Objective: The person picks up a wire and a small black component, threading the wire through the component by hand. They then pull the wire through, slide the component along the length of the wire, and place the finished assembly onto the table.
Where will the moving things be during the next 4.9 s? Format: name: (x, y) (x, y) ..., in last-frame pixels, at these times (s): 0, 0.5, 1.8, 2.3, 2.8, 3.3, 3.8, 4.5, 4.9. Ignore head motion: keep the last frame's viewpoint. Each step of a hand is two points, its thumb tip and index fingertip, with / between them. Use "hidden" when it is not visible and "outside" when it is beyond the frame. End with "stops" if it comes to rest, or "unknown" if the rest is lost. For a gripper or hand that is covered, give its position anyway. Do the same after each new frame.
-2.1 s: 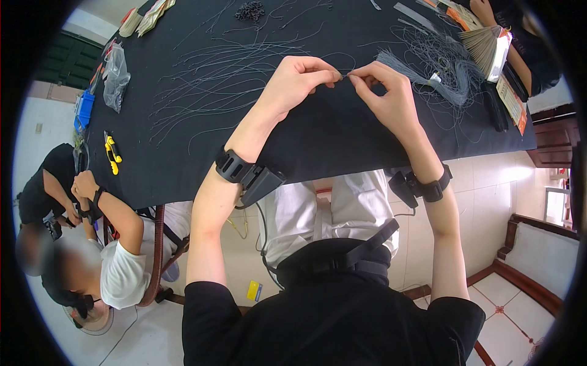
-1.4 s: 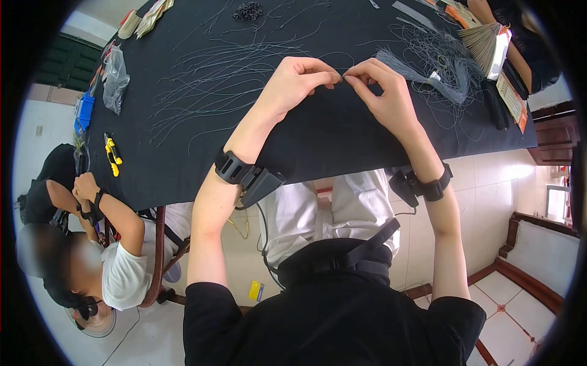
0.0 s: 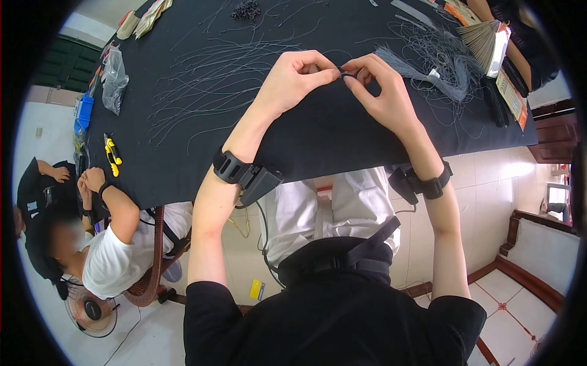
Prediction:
thin grey wire: (346, 53) (347, 53) (358, 62) (306, 46) (309, 48) (318, 48) (302, 77) stops
small black component: (343, 74) (343, 72) hidden hidden hidden hidden (287, 58) stops
left hand: (333, 74)/(337, 76) (334, 75)/(337, 75) (332, 41)/(329, 43) (246, 33)/(246, 33) (247, 47)/(247, 48) (254, 49)/(252, 49) (273, 61)/(275, 55) (281, 70)/(287, 63) (277, 66)/(282, 58)
right hand: (350, 80)/(347, 69) (351, 77)/(350, 72) (280, 96)/(275, 105) (412, 40)/(414, 54) (383, 19)/(373, 2) (380, 8)/outside (300, 45)/(290, 22) (304, 62)/(286, 35) (298, 58)/(299, 61)

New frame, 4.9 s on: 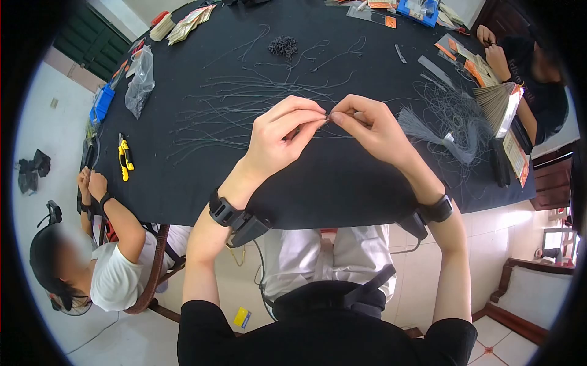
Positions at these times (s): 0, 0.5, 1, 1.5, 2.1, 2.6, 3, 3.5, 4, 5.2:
thin grey wire: (336, 137) (337, 137) (337, 138) (336, 137) (336, 139) (336, 140) (335, 146) (337, 142) (336, 143) (341, 151)
small black component: (328, 117) (330, 123) (331, 125) (332, 127) (331, 127) (332, 129) (325, 120) (333, 132) (331, 127) hidden
left hand: (316, 121)/(323, 116) (321, 126)/(324, 121) (321, 129)/(325, 124) (319, 130)/(327, 124) (321, 130)/(324, 125) (322, 130)/(326, 126) (316, 123)/(319, 120) (323, 137)/(326, 134) (319, 131)/(323, 127) (327, 138)/(331, 135)
right hand: (337, 118)/(336, 119) (339, 121)/(339, 123) (339, 128)/(343, 130) (340, 129)/(345, 131) (339, 131)/(344, 131) (339, 131)/(344, 132) (337, 130)/(344, 132) (342, 126)/(348, 128) (337, 127)/(341, 125) (336, 131)/(337, 135)

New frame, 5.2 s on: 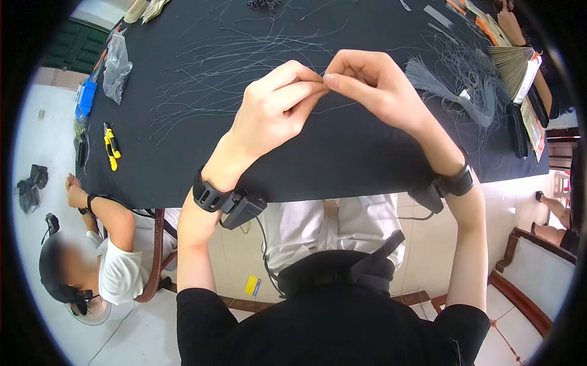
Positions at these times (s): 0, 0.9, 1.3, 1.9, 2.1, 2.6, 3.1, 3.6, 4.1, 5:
thin grey wire: (338, 107) (343, 124) (335, 115) (330, 115) (333, 118) (339, 121) (338, 120) (333, 107) (328, 108) (332, 114)
small black component: hidden (331, 88) (316, 75) (320, 80) (322, 82) (328, 86) (316, 72) (312, 69) stops
left hand: (319, 92)/(323, 88) (321, 94)/(325, 89) (305, 78)/(310, 76) (308, 87)/(314, 83) (312, 93)/(320, 89) (318, 94)/(322, 89) (306, 80)/(311, 74) (304, 75)/(308, 71) stops
right hand: (329, 82)/(331, 87) (341, 64)/(333, 80) (331, 85)/(329, 89) (329, 95)/(333, 98) (329, 86)/(331, 91) (338, 67)/(336, 80) (338, 69)/(337, 82) (342, 63)/(344, 72) (342, 85)/(349, 85) (329, 85)/(332, 86)

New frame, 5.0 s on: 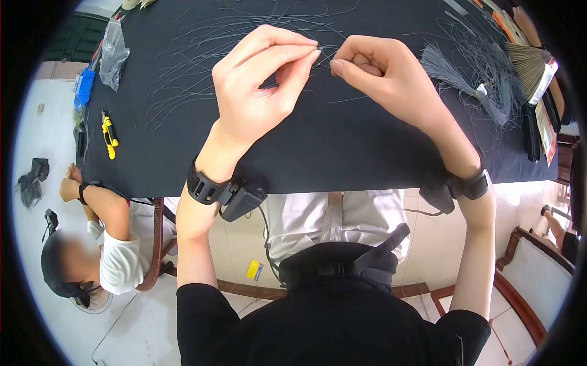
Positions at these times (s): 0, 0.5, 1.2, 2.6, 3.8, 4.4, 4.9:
thin grey wire: (343, 101) (342, 104) (352, 106) (352, 120) (350, 122) (346, 127) (344, 122)
small black component: (319, 48) (330, 59) (342, 72) (346, 74) (343, 71) (337, 60) (329, 57)
left hand: (309, 54)/(312, 51) (321, 74)/(328, 70) (333, 78)/(338, 74) (333, 80)/(339, 75) (331, 77)/(336, 72) (323, 63)/(331, 57) (315, 61)/(322, 56)
right hand: (340, 68)/(344, 69) (338, 71)/(339, 75) (350, 45)/(344, 62) (352, 46)/(349, 62) unknown

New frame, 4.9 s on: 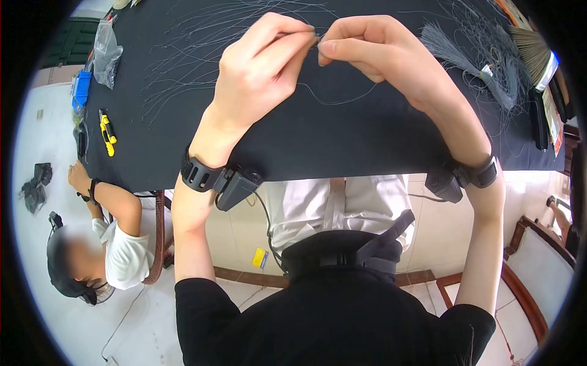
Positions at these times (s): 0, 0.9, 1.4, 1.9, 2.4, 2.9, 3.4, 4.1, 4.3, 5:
thin grey wire: (338, 103) (338, 107) (343, 106) (339, 97) (339, 100) (338, 103) (339, 99) (337, 93) (337, 89) (335, 94)
left hand: (303, 41)/(309, 35) (301, 33)/(304, 26) (311, 49)/(319, 45) (295, 34)/(303, 26) (296, 39)/(310, 31) (302, 44)/(316, 37) (305, 44)/(319, 35) (305, 39)/(316, 31) (304, 39)/(314, 30) (307, 44)/(320, 34)
right hand: (325, 47)/(325, 63) (328, 42)/(327, 59) (327, 41)/(328, 59) (330, 42)/(329, 58) (330, 44)/(327, 59) (329, 48)/(326, 63) (334, 44)/(330, 56) (333, 46)/(332, 51) (338, 43)/(336, 43) (333, 42)/(335, 49)

